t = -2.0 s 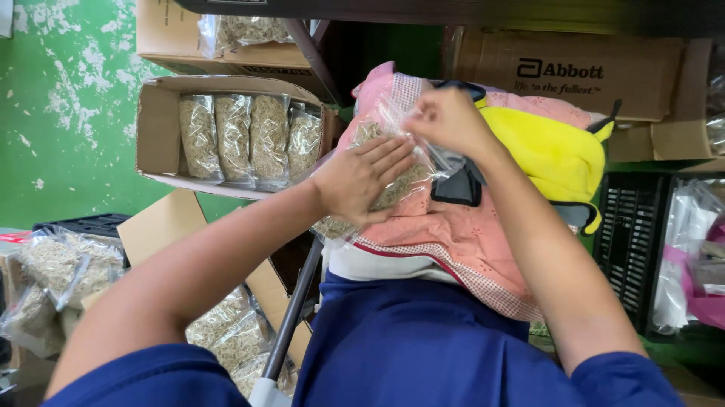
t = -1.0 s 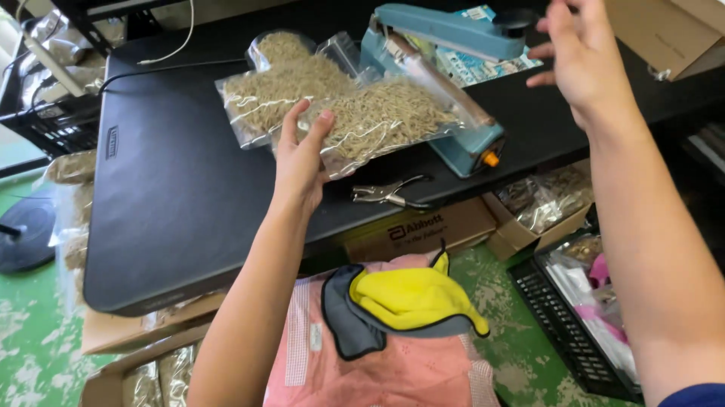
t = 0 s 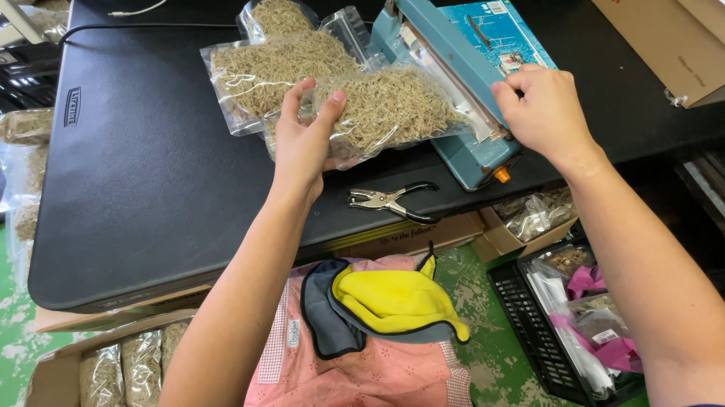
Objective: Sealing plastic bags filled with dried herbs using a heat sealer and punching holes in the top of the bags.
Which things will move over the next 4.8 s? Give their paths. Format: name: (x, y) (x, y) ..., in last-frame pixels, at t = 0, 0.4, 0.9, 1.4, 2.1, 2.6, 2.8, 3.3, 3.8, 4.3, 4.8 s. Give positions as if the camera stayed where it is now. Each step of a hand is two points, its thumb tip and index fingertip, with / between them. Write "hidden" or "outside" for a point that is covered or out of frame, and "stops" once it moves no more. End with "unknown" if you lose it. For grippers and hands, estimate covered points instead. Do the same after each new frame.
clear bag of dried herbs: (383, 107) (383, 112) (378, 111) (378, 112) (385, 112) (390, 110) (387, 113) (387, 105) (328, 122) (164, 214) (201, 290)
metal hole punch with black handles: (389, 200) (389, 200) (389, 200) (389, 200) (389, 200) (389, 200) (389, 200) (389, 200) (383, 231) (377, 263) (300, 335)
teal heat sealer: (447, 88) (451, 93) (450, 93) (449, 95) (451, 90) (450, 89) (450, 89) (453, 90) (450, 152) stops
left hand: (340, 96)/(319, 81) (341, 99)/(320, 84) (338, 95)/(319, 83) (337, 94)/(319, 81) (339, 96)/(320, 83) (338, 96)/(310, 83) (340, 98)/(292, 78) (406, 128)/(357, 146) (363, 156)/(321, 130) (190, 249)/(169, 215) (210, 299)/(178, 242)
right hand: (500, 84)/(527, 112) (499, 87)/(523, 115) (499, 85)/(522, 112) (500, 85)/(523, 114) (498, 91)/(509, 117) (494, 91)/(505, 118) (494, 89)/(505, 119) (494, 89)/(506, 119) (511, 123)/(527, 87) (373, 270)/(375, 254) (304, 339)/(303, 331)

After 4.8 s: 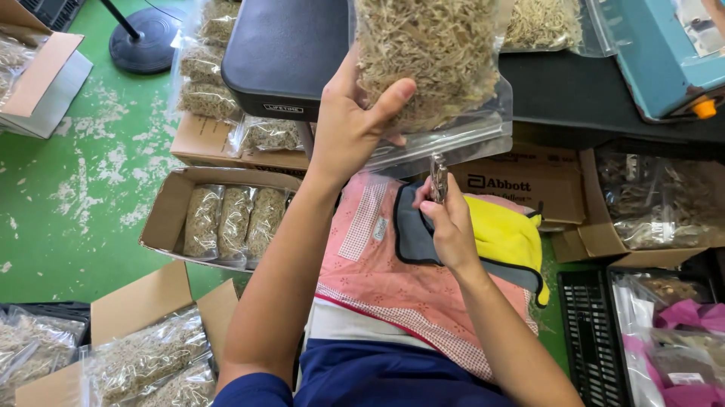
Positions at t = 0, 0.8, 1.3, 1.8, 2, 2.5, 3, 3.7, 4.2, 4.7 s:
clear bag of dried herbs: (428, 57) (411, 63) (352, 43) (338, 42) (345, 43) (364, 30) (332, 25) stops
clear bag of dried herbs: (544, 23) (544, 23) (544, 23) (544, 23) (544, 23) (544, 23) (544, 23) (472, 34) (463, 50) (459, 56)
clear bag of dried herbs: outside outside outside outside outside outside outside outside (571, 43) (571, 43)
metal hole punch with black handles: (438, 183) (430, 181) (402, 138) (382, 134) (417, 130) (419, 124) (566, 8) (543, 89) (518, 191) (495, 173)
left hand: (414, 85)/(391, 36) (394, 59)/(374, 28) (300, 96)/(325, 93) (363, 125)/(397, 131) (365, 139)/(346, 112) (336, 92)/(326, 89) (346, 67)/(331, 37) (485, 104)/(464, 104) (466, 123)/(464, 128) (478, 142)/(472, 141)
right hand: (424, 203)/(424, 197) (409, 200)/(421, 198) (396, 161)/(396, 151) (382, 155)/(388, 149) (427, 152)/(431, 152) (425, 153)/(437, 152) outside/(563, 27) (543, 83)/(530, 78) (508, 209)/(500, 182) (473, 194)/(471, 189)

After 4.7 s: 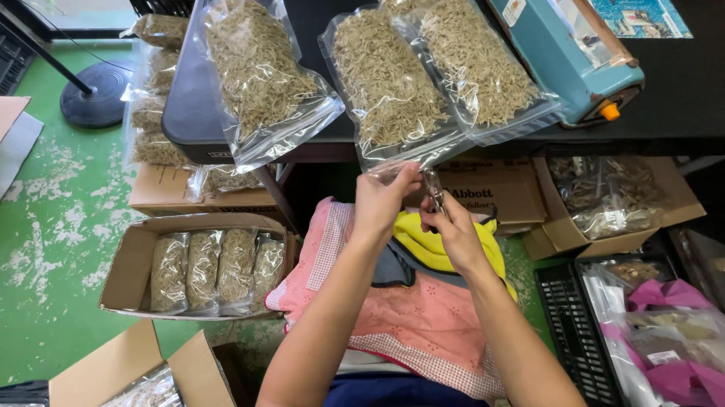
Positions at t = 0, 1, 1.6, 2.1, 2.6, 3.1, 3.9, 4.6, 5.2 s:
clear bag of dried herbs: (387, 88) (386, 85) (373, 75) (373, 75) (373, 75) (373, 75) (291, 178) (188, 278) (240, 264)
clear bag of dried herbs: (478, 66) (478, 66) (478, 66) (479, 83) (481, 89) (483, 84) (371, 204) (245, 224) (223, 240)
metal hole punch with black handles: (435, 192) (425, 189) (530, 151) (491, 197) (489, 185) (487, 189) (434, 290) (280, 232) (241, 219)
left hand: (418, 164)/(414, 163) (411, 165)/(407, 164) (461, 165)/(459, 165) (480, 160)/(476, 160) (475, 164)/(474, 164) (471, 159)/(456, 159) (246, 238)/(251, 257) (181, 262)/(186, 280) (263, 308)/(253, 277)
right hand: (424, 212)/(422, 208) (414, 208)/(416, 212) (502, 180)/(503, 147) (470, 220)/(473, 211) (469, 211)/(472, 205) (465, 215)/(469, 200) (392, 319)/(384, 261) (270, 259)/(268, 236) (238, 253)/(240, 239)

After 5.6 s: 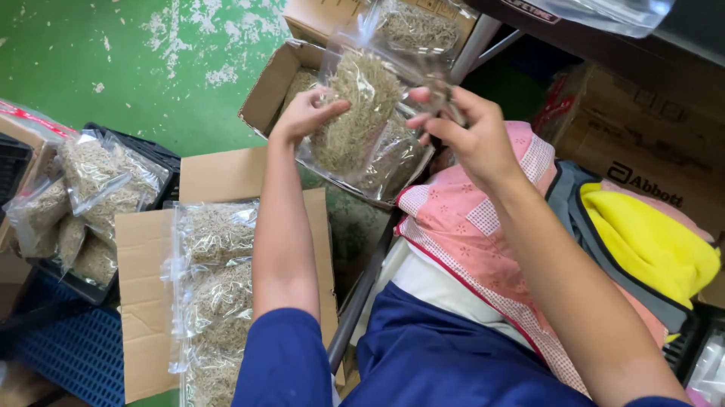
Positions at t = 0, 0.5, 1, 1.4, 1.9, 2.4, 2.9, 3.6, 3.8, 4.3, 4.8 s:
clear bag of dried herbs: (606, 11) outside (387, 75) (316, 138) (327, 116) (325, 123) stops
clear bag of dried herbs: (357, 107) (361, 127) (360, 133) (359, 137) stops
metal hole punch with black handles: (442, 99) (547, 65) (360, 243) (373, 127) (414, 137) outside outside outside outside outside outside
left hand: (343, 106)/(336, 99) (388, 166)/(358, 115) (376, 155)/(352, 91) (318, 136)/(293, 101) (349, 145)/(326, 114) outside outside outside outside outside outside
right hand: (419, 123)/(418, 91) (499, 93)/(548, 21) (360, 281)/(339, 207) (366, 151)/(351, 126) (397, 153)/(394, 135) outside outside (641, 238)/(649, 227) (638, 224)/(654, 218) (658, 221)/(674, 218) (654, 214)/(662, 223)

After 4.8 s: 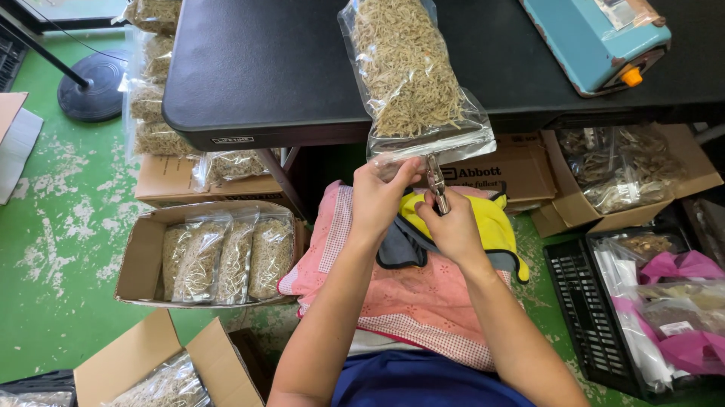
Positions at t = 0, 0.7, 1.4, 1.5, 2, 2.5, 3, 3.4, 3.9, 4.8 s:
clear bag of dried herbs: (408, 74) (186, 167) (160, 240) (163, 245) (155, 261) stops
metal hole punch with black handles: (437, 185) (240, 192) (199, 211) (209, 207) (211, 232) (317, 90) (399, 82) stops
clear bag of dried herbs: (162, 139) (162, 139) (162, 139) (162, 139) (162, 139) (162, 139) (162, 139) (162, 139) (162, 139) (149, 158)
left hand: (423, 158)/(421, 158) (122, 189)/(146, 147) (182, 265)/(146, 248) (184, 267)/(159, 254) (186, 246)/(170, 236) (307, 134)/(309, 109) (317, 142)/(312, 127) (217, 203)/(210, 194) (203, 170)/(198, 159) (117, 153)/(141, 159)
right hand: (419, 205)/(427, 209) (257, 159)/(271, 164) (196, 236)/(212, 226) (207, 231)/(221, 223) (221, 233)/(222, 241) (333, 111)/(331, 70) (291, 129)/(272, 123) (195, 202)/(183, 187) (218, 155)/(219, 137) (156, 141)/(161, 138)

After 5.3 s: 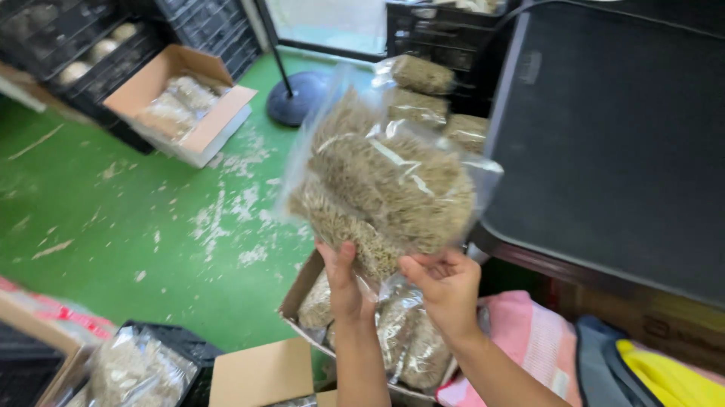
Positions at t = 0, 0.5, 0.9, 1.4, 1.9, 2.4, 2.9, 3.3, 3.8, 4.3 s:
clear bag of dried herbs: (340, 215) (617, 172) (618, 155) (615, 122) stops
clear bag of dried herbs: (397, 187) outside outside (680, 213) stops
clear bag of dried herbs: (429, 224) (429, 224) (429, 224) (424, 226) (421, 227) (425, 239) (382, 231) (386, 340) (618, 381) (578, 374)
clear bag of dried herbs: (440, 176) (440, 176) (440, 176) (440, 176) (440, 176) (444, 174) (428, 196) (506, 324) hidden outside
left hand: (350, 244)/(322, 215) (656, 184)/(627, 132) outside/(682, 214) (445, 238)/(459, 227) (389, 221)/(370, 215) (387, 224)/(388, 227) (347, 224)/(352, 230) (359, 311)/(355, 334) (599, 319)/(590, 335) (563, 320)/(557, 338)
right hand: (404, 262)/(422, 267) (591, 296)/(588, 283) (701, 359)/outside (466, 314)/(459, 271) (425, 193)/(436, 191) (462, 189)/(476, 203) (444, 232)/(445, 239) (487, 349)/(495, 370) outside (636, 279)/(634, 264)

